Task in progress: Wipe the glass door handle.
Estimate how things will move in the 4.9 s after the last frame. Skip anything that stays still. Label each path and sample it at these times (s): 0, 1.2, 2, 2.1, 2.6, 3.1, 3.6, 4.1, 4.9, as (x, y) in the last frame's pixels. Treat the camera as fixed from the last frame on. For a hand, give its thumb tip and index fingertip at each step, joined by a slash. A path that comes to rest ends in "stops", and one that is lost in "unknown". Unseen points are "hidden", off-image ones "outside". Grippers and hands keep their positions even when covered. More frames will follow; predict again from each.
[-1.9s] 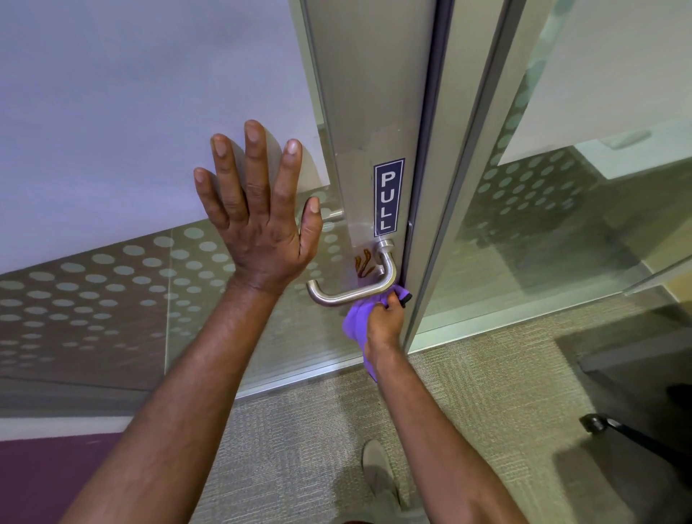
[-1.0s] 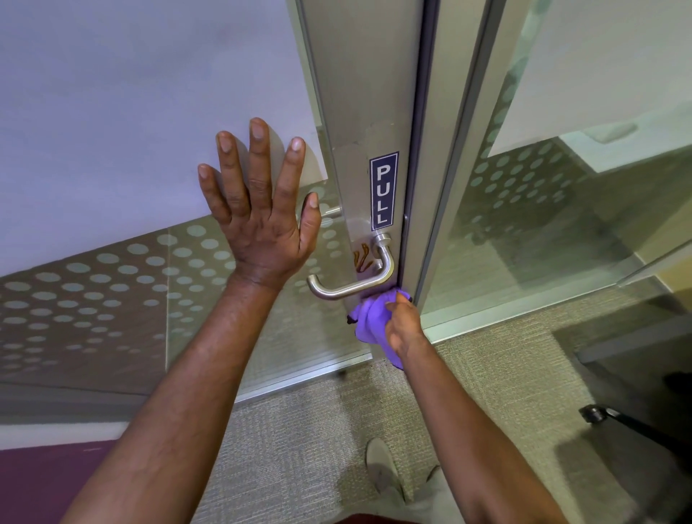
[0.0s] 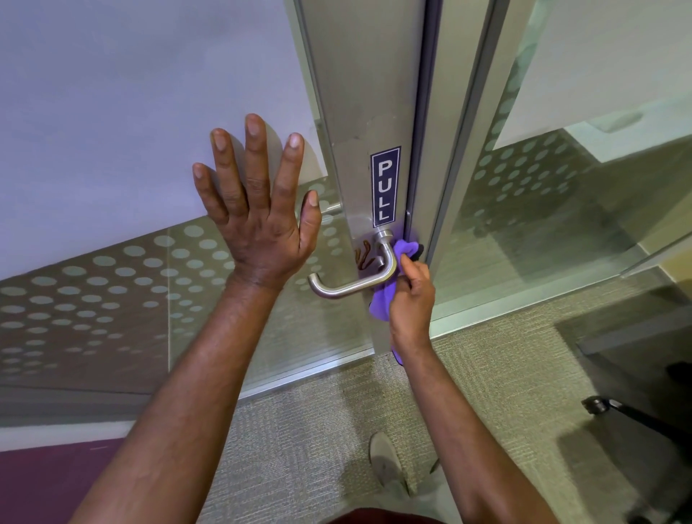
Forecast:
purple towel with black trim: (390, 286) (386, 343) (357, 323) (357, 322) (358, 327) (401, 267) (386, 293) (355, 338) (370, 329)
right hand: (401, 276)/(395, 254) (398, 333)/(409, 305) (381, 314)/(379, 296) (376, 313)/(374, 293) (377, 313)/(372, 300) (404, 288)/(401, 248) (400, 302)/(400, 272) (371, 319)/(362, 306) (384, 306)/(382, 287)

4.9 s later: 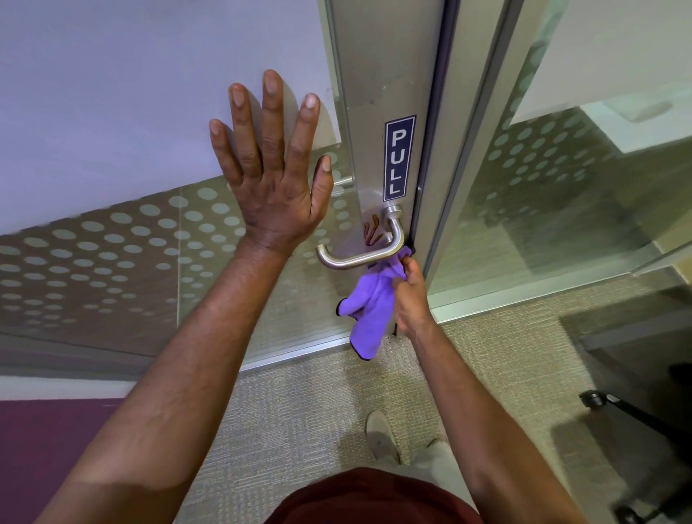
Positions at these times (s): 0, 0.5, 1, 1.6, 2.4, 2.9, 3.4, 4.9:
purple towel with black trim: (374, 305) (385, 251) (372, 250) (365, 239) (363, 239) (365, 248) (366, 256) (411, 228)
right hand: (389, 284)/(388, 264) (380, 274)/(388, 245) (364, 269)/(362, 245) (343, 257)/(344, 250) (345, 249)/(341, 232) unknown

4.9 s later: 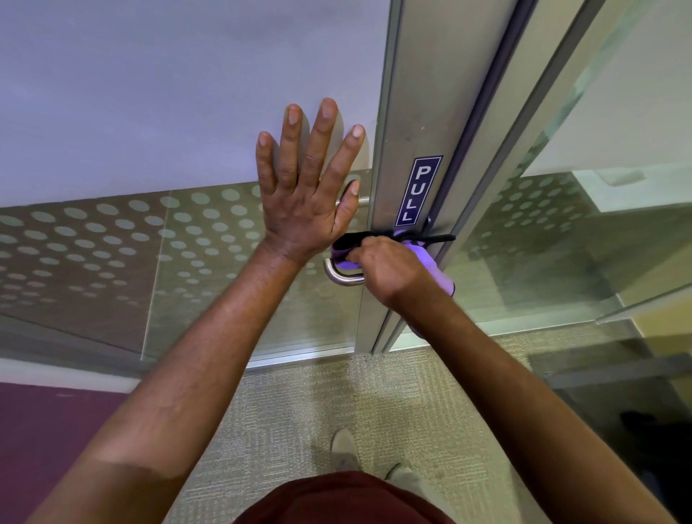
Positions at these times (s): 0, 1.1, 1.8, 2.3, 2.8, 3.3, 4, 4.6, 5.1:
purple towel with black trim: (416, 255) (382, 269) (370, 262) (372, 257) (366, 279) (358, 306) (345, 318) (414, 314) (411, 261)
right hand: (365, 260)/(346, 255) (361, 306)/(365, 267) (345, 287)/(357, 266) (340, 282)/(360, 251) (352, 311)/(357, 276) (355, 309)/(388, 292) (353, 308)/(360, 295) (422, 314)/(419, 264) (421, 289)/(404, 240)

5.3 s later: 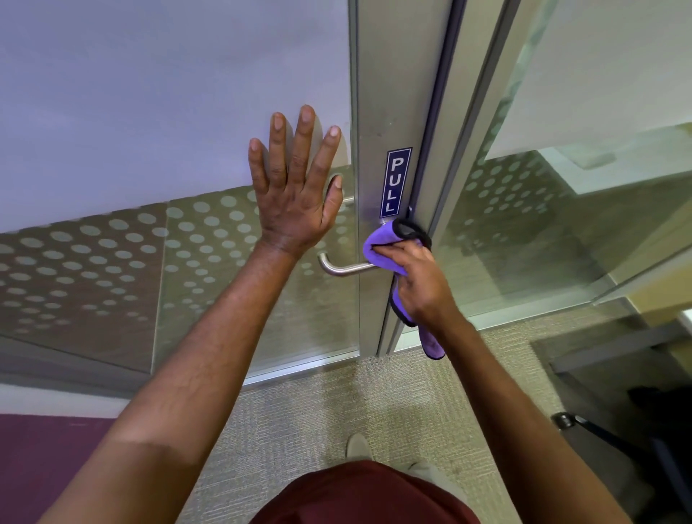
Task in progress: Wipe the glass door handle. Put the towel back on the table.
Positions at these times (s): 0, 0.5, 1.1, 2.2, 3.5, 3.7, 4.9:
purple towel with black trim: (391, 251) (401, 315) (488, 309) (655, 363) outside outside outside
left hand: (330, 170)/(320, 126) (339, 185)/(334, 140) (440, 307)/(449, 320) (621, 311)/(623, 314) outside outside outside
right hand: (409, 282)/(378, 248) (426, 300)/(417, 258) (521, 274)/(497, 259) outside/(682, 329) outside outside outside

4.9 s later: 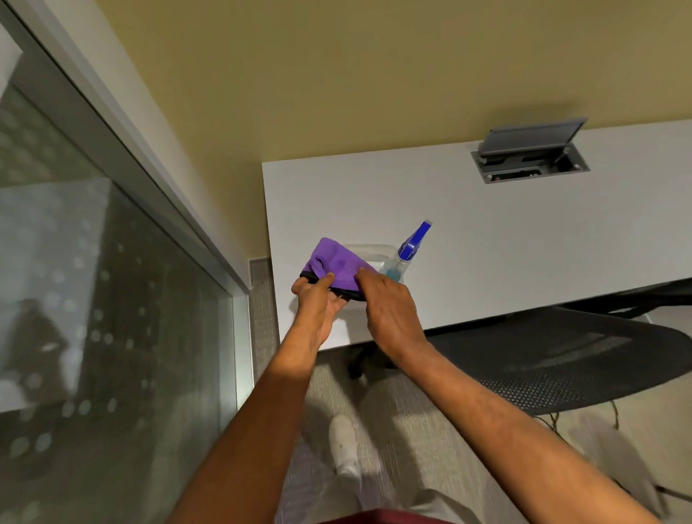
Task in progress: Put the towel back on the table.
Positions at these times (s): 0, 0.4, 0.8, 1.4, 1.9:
left hand: (336, 280)/(322, 273) (326, 277)/(316, 259) (327, 278)/(325, 261) (334, 297)/(340, 290) (336, 298)/(339, 296)
right hand: (364, 307)/(358, 278) (371, 321)/(358, 288) (354, 308)/(352, 280) stops

